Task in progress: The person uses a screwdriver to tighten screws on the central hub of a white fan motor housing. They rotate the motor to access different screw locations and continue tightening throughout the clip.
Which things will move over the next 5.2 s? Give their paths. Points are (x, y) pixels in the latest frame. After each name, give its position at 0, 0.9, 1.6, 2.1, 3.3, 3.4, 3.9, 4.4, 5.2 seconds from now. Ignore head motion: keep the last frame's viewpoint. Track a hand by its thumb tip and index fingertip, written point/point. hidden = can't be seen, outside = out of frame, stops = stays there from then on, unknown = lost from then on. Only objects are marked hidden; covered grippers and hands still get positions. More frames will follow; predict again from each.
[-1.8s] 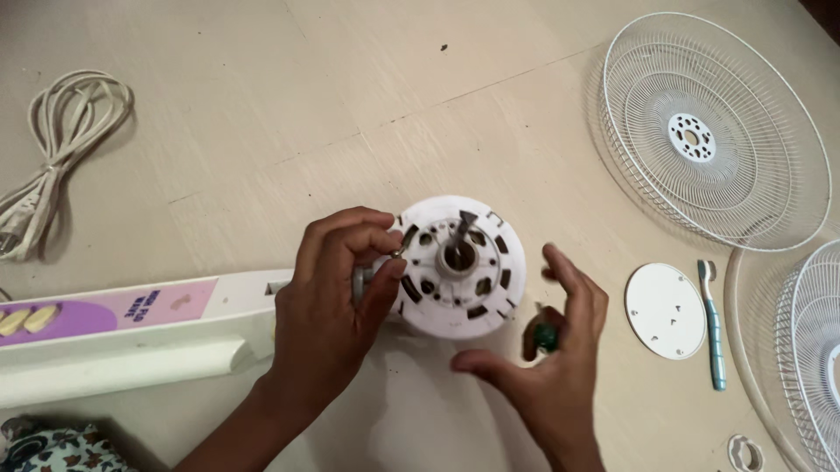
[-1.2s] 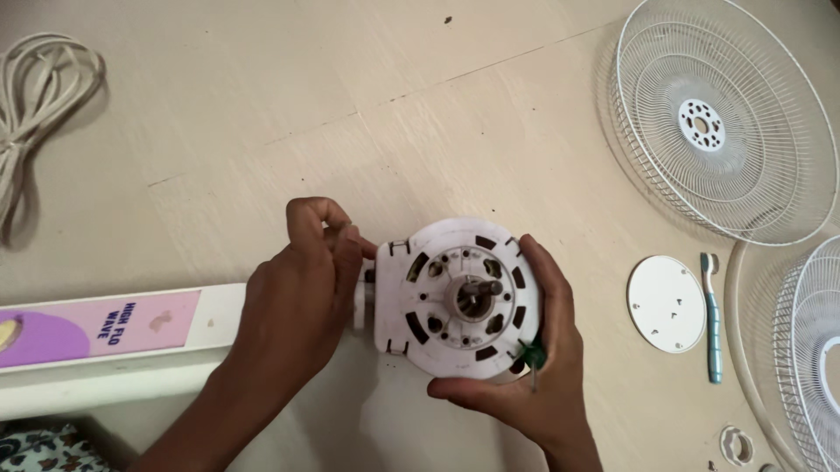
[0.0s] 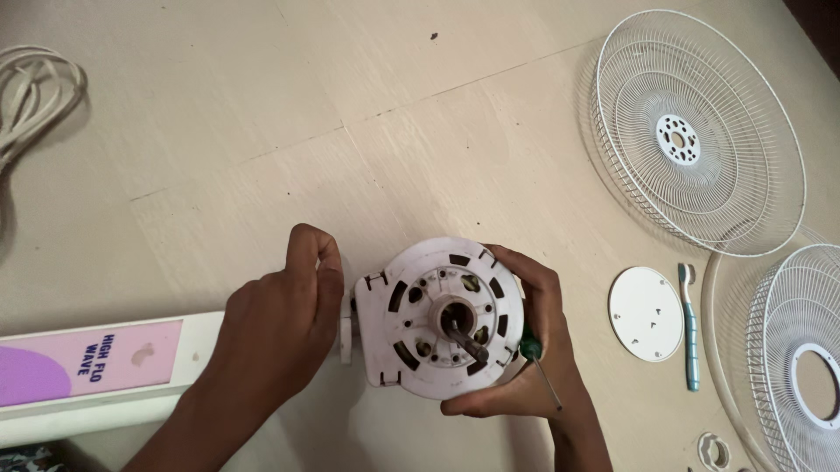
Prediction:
white fan motor housing on its stand: (444, 319) (448, 317) (440, 311) (442, 313) (451, 335) (450, 325) (451, 315) (445, 327) (439, 330)
green-handled screwdriver: (537, 362) (533, 375) (535, 345) (538, 344) (543, 374) (541, 356) (537, 345) (517, 395) (498, 405)
left hand: (332, 264)/(325, 260) (334, 254)/(324, 252) (349, 258)/(335, 257) (351, 262)/(337, 261) (345, 288)/(341, 297) (346, 285)/(342, 292) (350, 259)/(334, 257) (342, 261)/(334, 255) (341, 260)/(327, 254)
right hand: (448, 407)/(500, 249) (436, 406)/(511, 261) (453, 402)/(494, 244) (456, 403)/(499, 246) (511, 285)/(486, 285) (508, 310)/(506, 271) (449, 389)/(504, 247) (414, 398)/(513, 275) (399, 404)/(515, 286)

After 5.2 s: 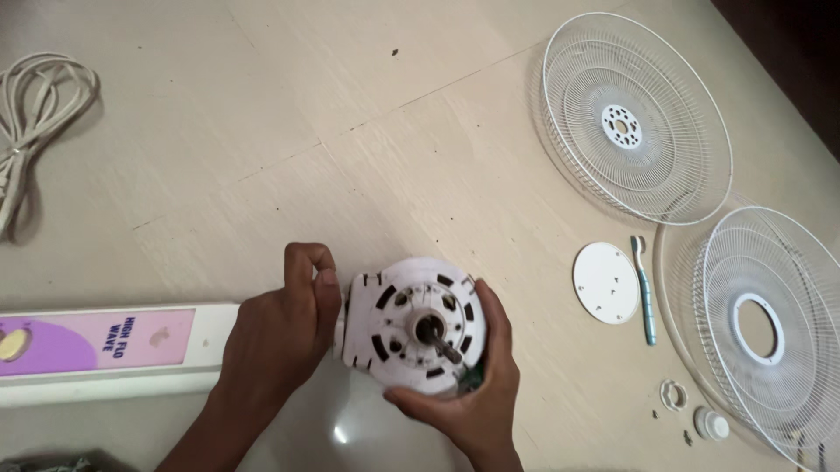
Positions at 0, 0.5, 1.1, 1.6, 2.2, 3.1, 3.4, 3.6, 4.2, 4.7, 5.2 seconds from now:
white fan motor housing on its stand: (417, 325) (415, 327) (405, 339) (411, 321) (418, 311) (416, 301) (415, 304) (418, 303) (406, 311) stops
green-handled screwdriver: (469, 382) (458, 368) (450, 386) (466, 345) (472, 335) (473, 311) (471, 317) (473, 316) (455, 331) (462, 323) (463, 322)
left hand: (330, 273)/(317, 268) (348, 287)/(335, 277) (327, 264)/(312, 258) (330, 270)/(318, 263) (301, 270)/(289, 273) (311, 277)/(295, 278) (297, 262)/(278, 264) (376, 275)/(365, 263) (347, 248)/(347, 242) (385, 271)/(384, 240) (392, 284)/(385, 262)
right hand: (387, 388)/(479, 283) (416, 386)/(463, 271) (425, 404)/(439, 270) (442, 385)/(424, 248) (449, 377)/(423, 238) (458, 372)/(408, 221) (451, 374)/(413, 228) (451, 370)/(416, 227) (439, 368)/(417, 236) (437, 368)/(414, 230) (437, 373)/(411, 231)

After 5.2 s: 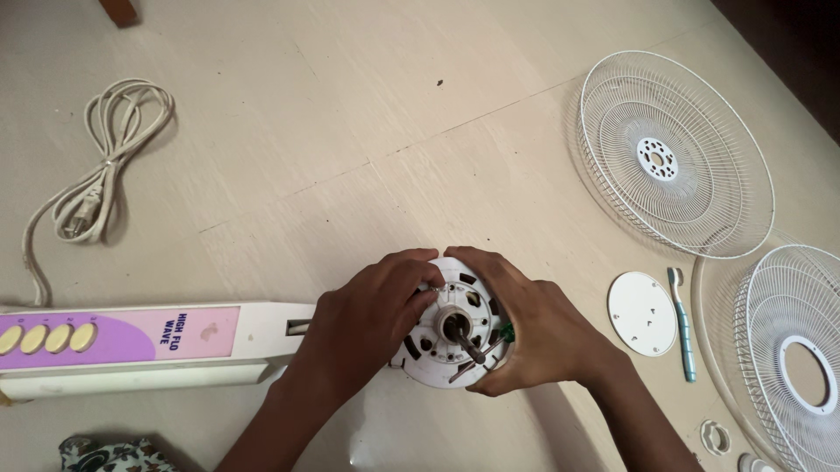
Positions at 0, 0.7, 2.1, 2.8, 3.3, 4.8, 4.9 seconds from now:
white fan motor housing on its stand: (446, 323) (446, 321) (454, 320) (444, 300) (450, 315) stops
green-handled screwdriver: (497, 341) (499, 340) (500, 339) (743, 445) (699, 401) (529, 295) (533, 295)
small metal screw: (440, 288) (436, 281) (456, 281) stops
left hand: (431, 299)/(425, 278) (427, 282)/(424, 271) (419, 381)/(450, 248) (423, 364)/(436, 240) (428, 374)/(450, 249) (423, 369)/(428, 244) (425, 369)/(429, 244)
right hand: (471, 390)/(449, 250) (469, 388)/(452, 244) (474, 388)/(458, 246) (705, 445)/(718, 446) (668, 393)/(667, 395) (540, 313)/(543, 290) (536, 311)/(550, 293)

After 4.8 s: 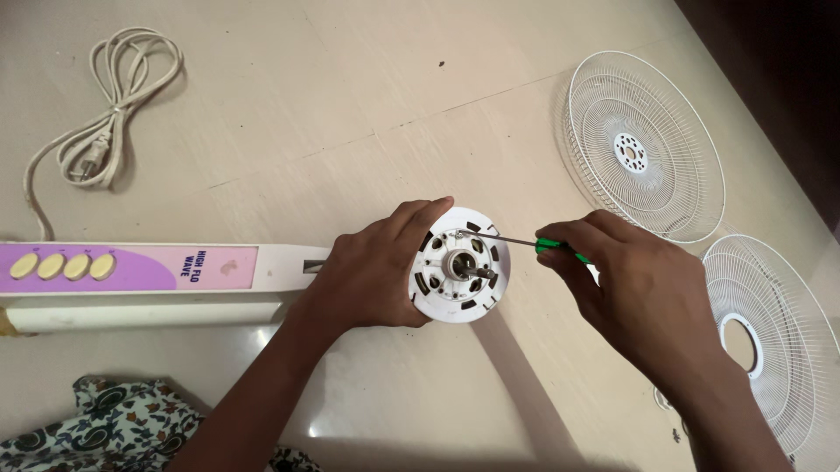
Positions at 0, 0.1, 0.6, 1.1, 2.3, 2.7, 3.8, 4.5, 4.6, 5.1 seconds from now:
green-handled screwdriver: (535, 244) (538, 244) (545, 232) (538, 251) (529, 265) (525, 282) (527, 261) (503, 272) (506, 281) (527, 270)
left hand: (430, 314)/(444, 199) (432, 313)/(445, 199) (432, 312)/(446, 198) (434, 318)/(450, 199) (369, 292)/(387, 219) (373, 292)/(388, 216) (367, 291)/(391, 219) (371, 293)/(392, 214) (370, 294)/(390, 213) (457, 328)/(462, 209)
right hand: (545, 258)/(547, 240) (541, 257)/(552, 243) (552, 249)/(558, 232) (466, 340)/(511, 235) (461, 324)/(512, 246) (453, 329)/(512, 259) (461, 321)/(508, 244) (444, 327)/(499, 250) (443, 334)/(497, 244) (445, 325)/(509, 246)

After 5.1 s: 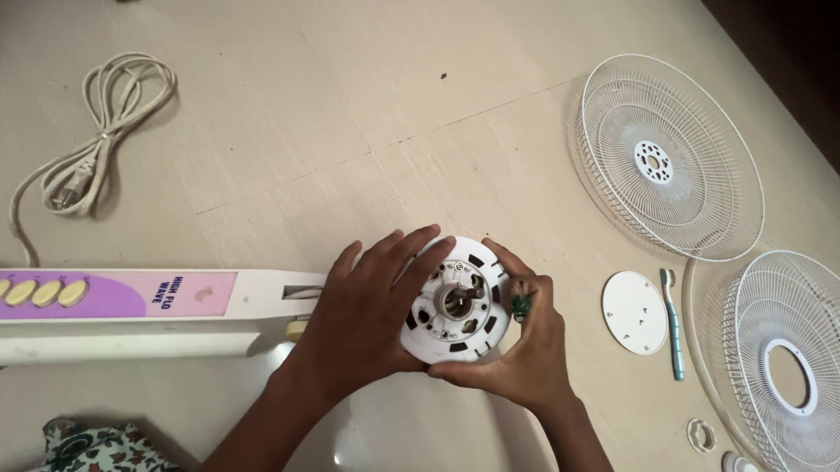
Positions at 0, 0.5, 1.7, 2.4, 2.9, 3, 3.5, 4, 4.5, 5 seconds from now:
white fan motor housing on its stand: (454, 300) (456, 291) (452, 279) (450, 277) stops
green-handled screwdriver: (521, 304) (558, 318) (559, 269) (524, 266) (526, 266) (524, 266) (478, 235) (471, 222) (486, 212) (473, 220)
small metal screw: (458, 267) (458, 267) (458, 267) (458, 267) (431, 247) (430, 248) stops
left hand: (446, 368)/(443, 239) (444, 353)/(437, 232) (449, 337)/(432, 225) (450, 339)/(440, 227) (450, 337)/(437, 228) stops
right hand: (431, 366)/(500, 277) (455, 375)/(526, 302) (557, 300)/(569, 275) (528, 279)/(536, 265) (524, 272)/(539, 264) (518, 274)/(536, 263) (505, 234)/(525, 228) (480, 217)/(513, 197) (494, 218)/(498, 194) (489, 212)/(505, 196)

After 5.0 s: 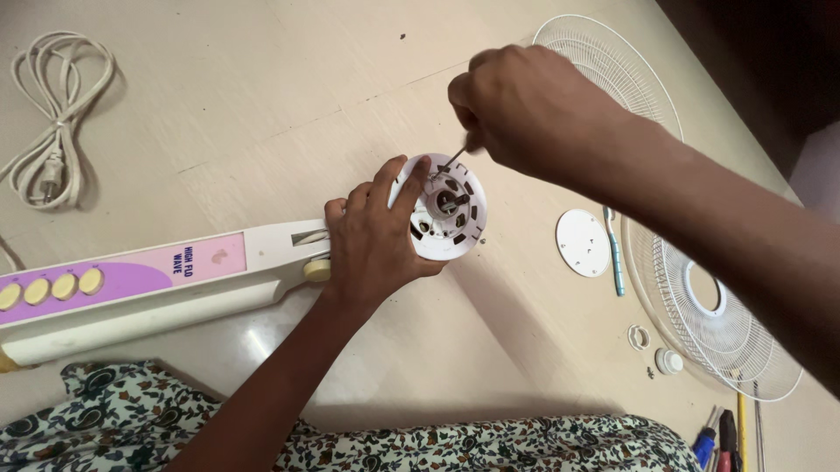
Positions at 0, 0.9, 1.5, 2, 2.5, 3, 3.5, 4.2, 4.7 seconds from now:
green-handled screwdriver: (463, 149) (478, 144) (468, 152) (679, 327) (659, 342) (693, 309) (529, 169) (509, 158) (545, 226)
left hand: (445, 260)/(424, 161) (448, 259)/(424, 162) (449, 257)/(426, 161) (430, 251)/(411, 158) (430, 250)/(417, 159) (441, 250)/(419, 155) stops
right hand: (477, 142)/(490, 126) (481, 137)/(491, 119) (477, 143)/(508, 116) (645, 327)/(659, 339) (644, 344)/(652, 349) (645, 307)/(667, 317) (477, 197)/(511, 197) (469, 201)/(503, 195) (543, 235)/(549, 223)

